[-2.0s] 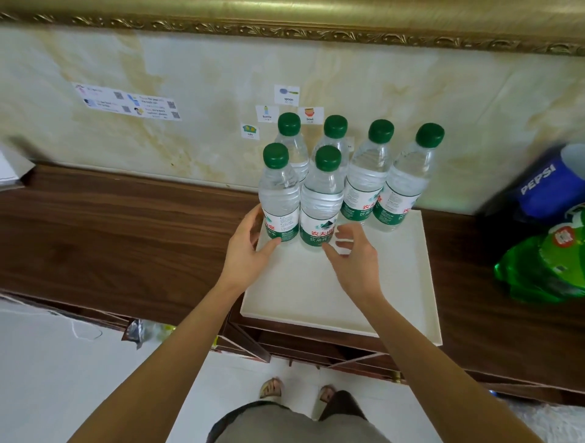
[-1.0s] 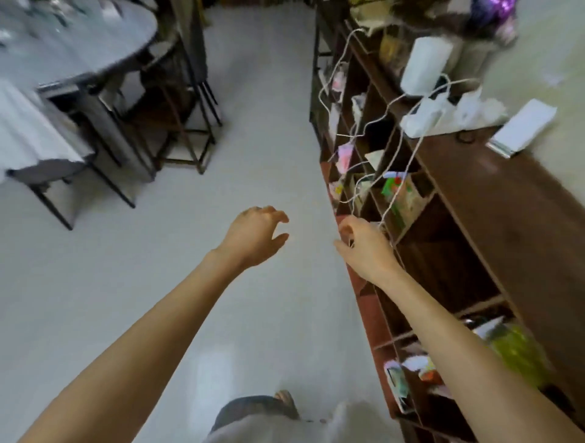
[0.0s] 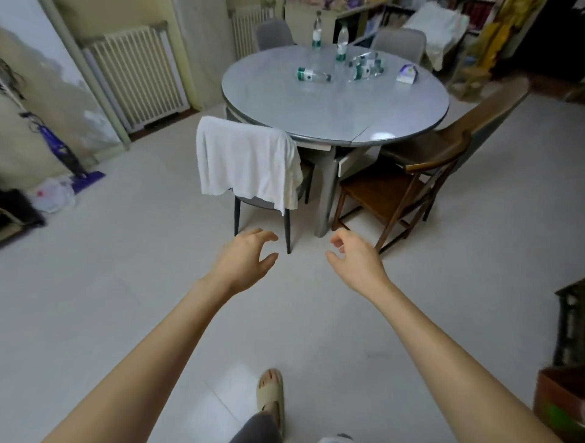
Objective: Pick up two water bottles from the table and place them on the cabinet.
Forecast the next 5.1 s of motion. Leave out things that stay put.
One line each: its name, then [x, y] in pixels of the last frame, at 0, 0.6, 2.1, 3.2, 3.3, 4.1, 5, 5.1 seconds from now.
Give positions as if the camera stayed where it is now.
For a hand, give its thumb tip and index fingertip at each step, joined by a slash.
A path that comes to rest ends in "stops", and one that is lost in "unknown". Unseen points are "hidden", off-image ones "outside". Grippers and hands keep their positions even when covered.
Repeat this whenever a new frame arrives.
green-capped water bottle: [312, 75] [312, 75] [312, 75] [312, 75] [312, 75] [308, 75] [300, 39] [301, 38]
left hand: [276, 250]/[276, 235] [266, 142]/[265, 137] [136, 55]/[138, 55] [260, 45]/[266, 48] [268, 47]/[274, 50] [292, 57]/[296, 60] [312, 35]/[316, 33] [314, 35]/[320, 32]
right hand: [328, 249]/[331, 241] [293, 147]/[295, 144] [156, 60]/[160, 61] [273, 53]/[277, 56] [283, 54]/[288, 58] [309, 68]/[311, 76] [303, 32]/[305, 40] [304, 32]/[306, 39]

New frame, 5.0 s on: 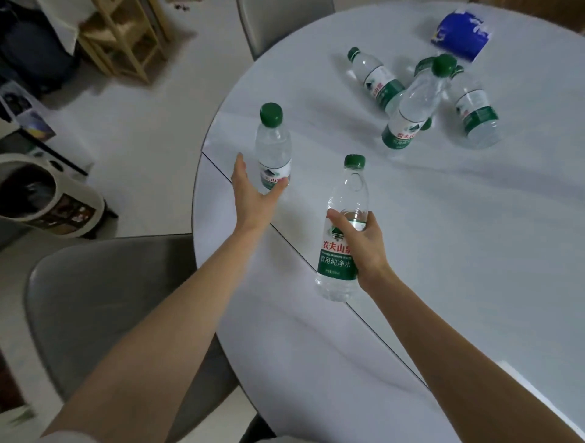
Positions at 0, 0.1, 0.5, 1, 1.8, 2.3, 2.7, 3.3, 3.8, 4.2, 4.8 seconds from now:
green-capped water bottle: [343, 233] [335, 226] [354, 226] outside hidden hidden hidden hidden hidden hidden hidden
green-capped water bottle: [273, 152] [274, 150] [291, 174] [525, 335] hidden hidden hidden hidden hidden hidden outside
left hand: [286, 179]/[240, 157] [292, 171]/[245, 143] [314, 181]/[295, 169] [559, 350]/[557, 333] unknown
right hand: [328, 213]/[341, 214] [320, 205]/[334, 207] [340, 204]/[354, 205] outside unknown

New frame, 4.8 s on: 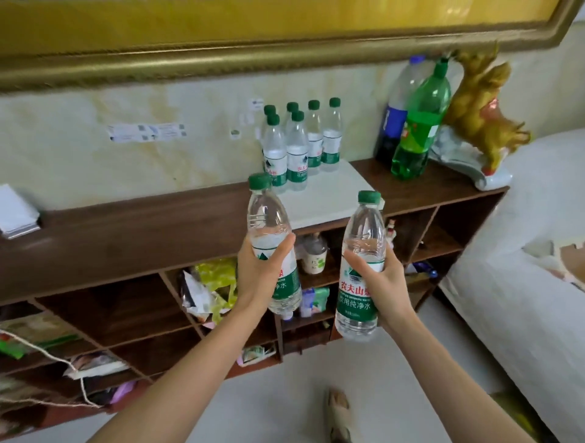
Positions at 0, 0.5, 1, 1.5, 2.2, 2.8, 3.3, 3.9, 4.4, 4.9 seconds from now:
green-capped water bottle: [361, 269] [338, 162] [322, 153] [320, 158] [317, 161] [306, 158] [306, 158] [307, 155] hidden hidden
green-capped water bottle: [273, 247] [281, 153] [283, 156] [282, 164] [283, 161] [282, 161] [283, 160] [284, 159] hidden hidden
left hand: [292, 236]/[277, 224] [294, 162]/[274, 154] [295, 170]/[273, 159] [291, 197]/[273, 181] [292, 193]/[273, 178] [291, 194]/[276, 177] [290, 194]/[276, 178] [236, 226]/[229, 220] outside outside
right hand: [344, 255]/[355, 240] [324, 164]/[333, 155] [308, 163]/[322, 147] [306, 172]/[320, 153] [310, 190]/[319, 173] [299, 186]/[308, 171] [300, 187]/[308, 173] [268, 222]/[268, 218] [25, 377]/[29, 370] outside

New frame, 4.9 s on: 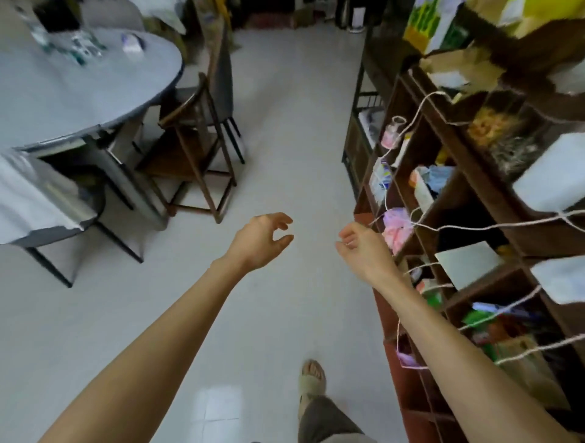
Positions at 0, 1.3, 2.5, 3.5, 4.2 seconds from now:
left hand: [292, 236]/[292, 222] [252, 56]/[252, 56] [257, 8]/[255, 11] [163, 6]/[159, 10] [117, 16]/[111, 20]
right hand: [336, 244]/[340, 239] [275, 61]/[277, 62] [270, 4]/[271, 6] [161, 0]/[158, 3] [106, 17]/[101, 20]

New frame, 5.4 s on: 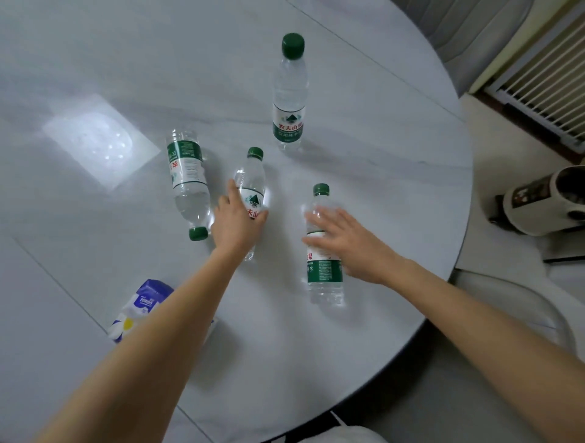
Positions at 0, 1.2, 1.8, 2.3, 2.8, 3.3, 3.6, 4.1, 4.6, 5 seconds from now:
green-capped water bottle: [248, 201] outside hidden hidden hidden hidden hidden outside outside outside
green-capped water bottle: [324, 247] outside hidden hidden hidden hidden outside outside outside outside
right hand: [340, 248]/[308, 235] outside unknown

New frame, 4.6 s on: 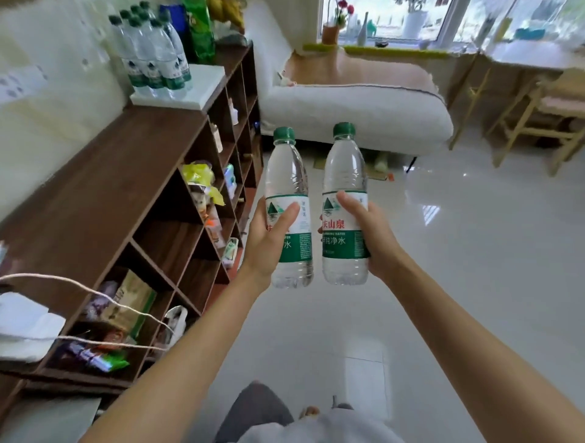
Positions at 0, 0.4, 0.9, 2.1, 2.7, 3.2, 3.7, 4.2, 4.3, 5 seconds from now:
green-capped water bottle: [288, 210] [254, 114] [233, 56] [171, 34] [169, 44] [179, 33] [171, 34] [171, 36] [171, 36] [175, 33]
green-capped water bottle: [345, 206] [296, 113] [266, 51] [185, 20] [177, 35] [179, 44] [177, 43] [171, 45] stops
left hand: [298, 206]/[292, 191] [259, 108]/[255, 100] [239, 47]/[227, 44] [183, 36]/[163, 32] [180, 44]/[161, 45] [175, 24]/[155, 11] [166, 25]/[149, 15] [166, 26]/[149, 16] [166, 26]/[148, 16] [164, 15]/[147, 4]
right hand: [333, 198]/[327, 206] [287, 107]/[287, 114] [259, 47]/[260, 52] [184, 25]/[180, 17] [185, 42]/[170, 33] [192, 52]/[174, 46] [188, 52]/[174, 46] [186, 55]/[171, 48] [185, 56]/[170, 48] [185, 49]/[178, 47]

